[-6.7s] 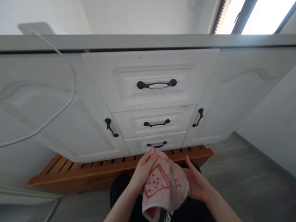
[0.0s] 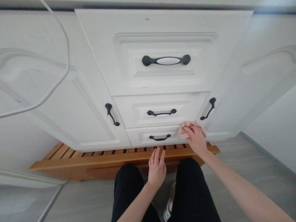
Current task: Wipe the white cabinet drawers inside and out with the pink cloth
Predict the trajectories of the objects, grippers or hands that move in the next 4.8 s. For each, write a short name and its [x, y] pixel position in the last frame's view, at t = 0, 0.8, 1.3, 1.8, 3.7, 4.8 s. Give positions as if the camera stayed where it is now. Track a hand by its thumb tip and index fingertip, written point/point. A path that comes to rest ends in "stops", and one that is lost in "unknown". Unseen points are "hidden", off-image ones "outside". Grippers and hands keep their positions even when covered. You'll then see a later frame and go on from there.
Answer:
pink patterned cloth: [189, 130] [208, 161] [146, 145] [136, 141] hidden [140, 137]
white drawer with black handle: [160, 136] [161, 150] [164, 169] [159, 170] [160, 169] [161, 169]
left hand: [161, 163]/[163, 151] [166, 170]/[168, 160] [173, 201]/[174, 189] [172, 201]/[173, 189] [169, 199]/[173, 190] [169, 196]/[173, 190]
right hand: [189, 135]/[183, 128] [210, 156]/[211, 154] [146, 139]/[144, 137] [132, 140]/[128, 135] unknown

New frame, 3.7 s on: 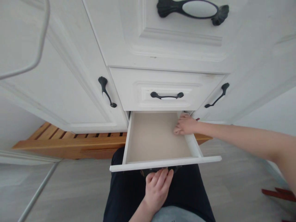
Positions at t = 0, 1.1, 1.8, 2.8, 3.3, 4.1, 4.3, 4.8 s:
pink patterned cloth: hidden [138, 121] [145, 150] [156, 130] [155, 146] [173, 130] [176, 152] [133, 156]

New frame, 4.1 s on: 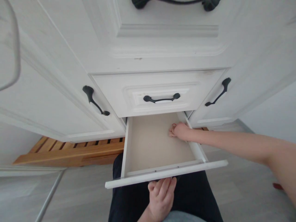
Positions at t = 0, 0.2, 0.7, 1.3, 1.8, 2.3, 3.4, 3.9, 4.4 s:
pink patterned cloth: [173, 131] [178, 155] [131, 166] [171, 159] [187, 156] [195, 156] [214, 155] [201, 166] [117, 173]
right hand: [165, 137]/[167, 134] [186, 158]/[183, 158] [130, 167]/[132, 168] [177, 162]/[174, 162] [184, 156]/[182, 155] unknown

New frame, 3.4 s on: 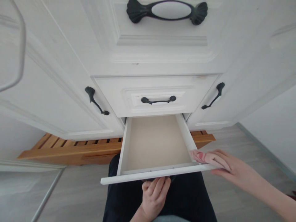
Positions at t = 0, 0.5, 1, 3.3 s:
pink patterned cloth: [209, 158] [195, 168] [113, 172] [117, 125]
white drawer with black handle: [157, 160] [157, 159] [161, 158] [159, 125]
left hand: [164, 186]/[169, 181] [165, 185]/[169, 178] [164, 184]/[167, 178] [158, 194]/[159, 191]
right hand: [210, 169]/[205, 157] [195, 176]/[190, 159] [110, 198]/[91, 191] [122, 131]/[113, 129]

